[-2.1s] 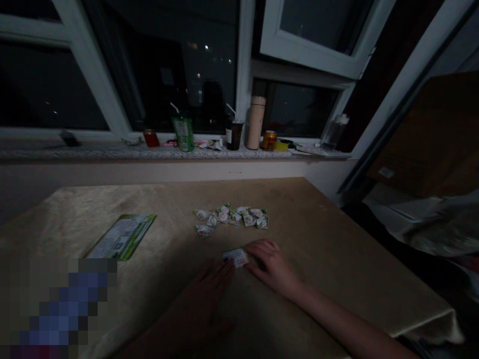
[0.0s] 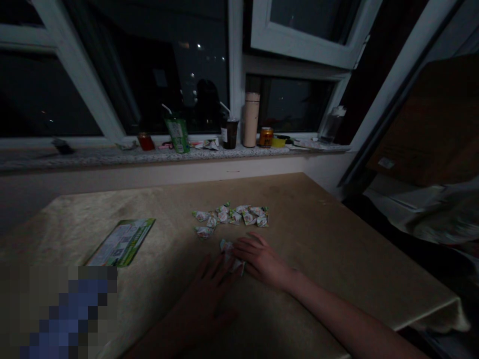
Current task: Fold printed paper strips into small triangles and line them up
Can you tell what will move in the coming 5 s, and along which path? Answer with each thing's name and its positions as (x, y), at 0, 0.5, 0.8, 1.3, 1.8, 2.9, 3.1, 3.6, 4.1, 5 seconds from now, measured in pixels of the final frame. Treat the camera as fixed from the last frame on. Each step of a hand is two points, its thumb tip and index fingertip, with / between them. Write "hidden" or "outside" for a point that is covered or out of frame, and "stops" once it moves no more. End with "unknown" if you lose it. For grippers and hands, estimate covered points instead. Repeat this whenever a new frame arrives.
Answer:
left hand: (234, 312)/(244, 269) (230, 304)/(235, 261) (220, 312)/(232, 266) (214, 306)/(229, 270) (217, 313)/(230, 267) (222, 314)/(233, 267) (221, 313)/(233, 267) (222, 313)/(233, 268) (225, 316)/(234, 267) (225, 320)/(234, 266)
right hand: (244, 265)/(230, 254) (246, 267)/(233, 266) (247, 263)/(237, 262) (244, 271)/(242, 265) (234, 255)/(240, 254) (233, 252)/(241, 253) (233, 252)/(242, 253) (232, 252)/(241, 253) (232, 253)/(241, 253) (244, 291)/(233, 265)

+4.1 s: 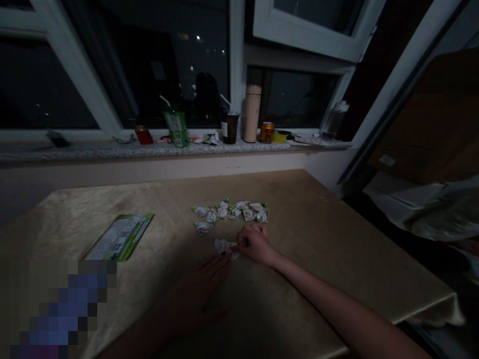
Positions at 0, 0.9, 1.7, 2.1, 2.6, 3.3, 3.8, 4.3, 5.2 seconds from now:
right hand: (232, 248)/(240, 248) (244, 285)/(233, 260) (239, 280)/(232, 264) (239, 274)/(233, 261) (247, 263)/(237, 257) (247, 266)/(238, 256) (243, 272)/(237, 264) (242, 276)/(231, 262) (244, 269)/(239, 264)

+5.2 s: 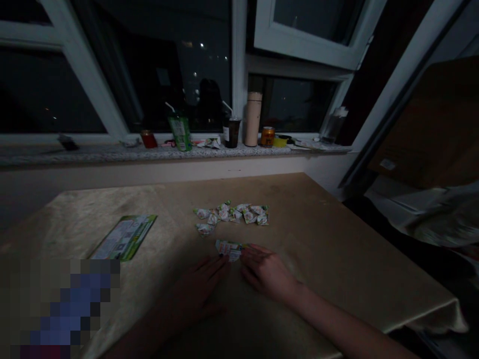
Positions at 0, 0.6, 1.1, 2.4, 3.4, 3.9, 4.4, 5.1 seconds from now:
left hand: (223, 309)/(231, 266) (226, 300)/(235, 264) (226, 301)/(235, 265) (230, 303)/(237, 260) stops
right hand: (244, 271)/(239, 266) (246, 252)/(242, 239) (243, 254)/(235, 244) (242, 246)/(241, 251) (237, 260)/(228, 249) (238, 271)/(224, 252) (238, 271)/(226, 254) (243, 281)/(233, 256)

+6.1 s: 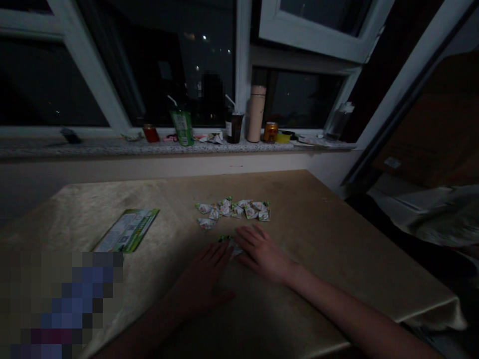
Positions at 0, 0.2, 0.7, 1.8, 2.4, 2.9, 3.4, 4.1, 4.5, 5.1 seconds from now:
left hand: (232, 294)/(235, 252) (234, 280)/(232, 250) (235, 272)/(233, 246) (237, 277)/(231, 244) (229, 276)/(229, 245) (223, 270)/(219, 243) (225, 276)/(219, 245) (229, 262)/(230, 259) (217, 268)/(234, 267) (218, 254)/(221, 244)
right hand: (239, 260)/(234, 242) (235, 269)/(232, 245) (234, 260)/(230, 242) (236, 261)/(233, 243) (241, 261)/(241, 240) (242, 257)/(242, 241) (247, 253)/(242, 239) (246, 255)/(241, 246) (243, 265)/(239, 252) (247, 247)/(241, 249)

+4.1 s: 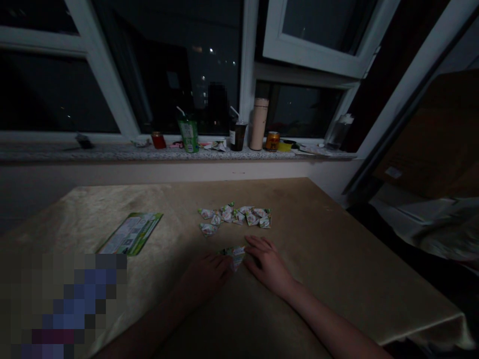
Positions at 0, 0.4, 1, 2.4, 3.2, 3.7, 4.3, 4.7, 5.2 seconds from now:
left hand: (230, 268)/(232, 266) (218, 274)/(235, 273) (220, 259)/(223, 250) (222, 259)/(226, 242) (238, 293)/(244, 258) (237, 293)/(244, 257) (238, 294)/(245, 257) (239, 298)/(245, 257) (240, 302)/(247, 261)
right hand: (247, 261)/(242, 252) (244, 272)/(240, 258) (248, 253)/(243, 256) (247, 251)/(245, 251) (247, 254)/(246, 241) (251, 259)/(246, 250) (249, 260)/(244, 252) (249, 261)/(243, 251) (253, 265)/(248, 254)

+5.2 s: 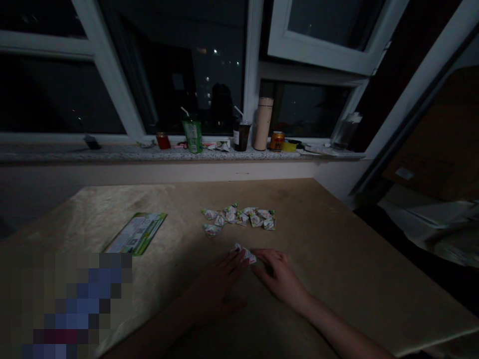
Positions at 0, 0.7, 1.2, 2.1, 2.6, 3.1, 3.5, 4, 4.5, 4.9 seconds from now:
white and green printed paper strip: (245, 254) (244, 254) (245, 255) (245, 256) (243, 256) (236, 258) (233, 259) stops
right hand: (256, 267)/(252, 256) (257, 283)/(248, 262) (258, 279)/(252, 263) (262, 276)/(254, 264) (252, 255)/(246, 257) (241, 261)/(232, 256) (239, 268)/(228, 263) (236, 271)/(226, 259) (236, 270)/(226, 262) (236, 271)/(226, 263)

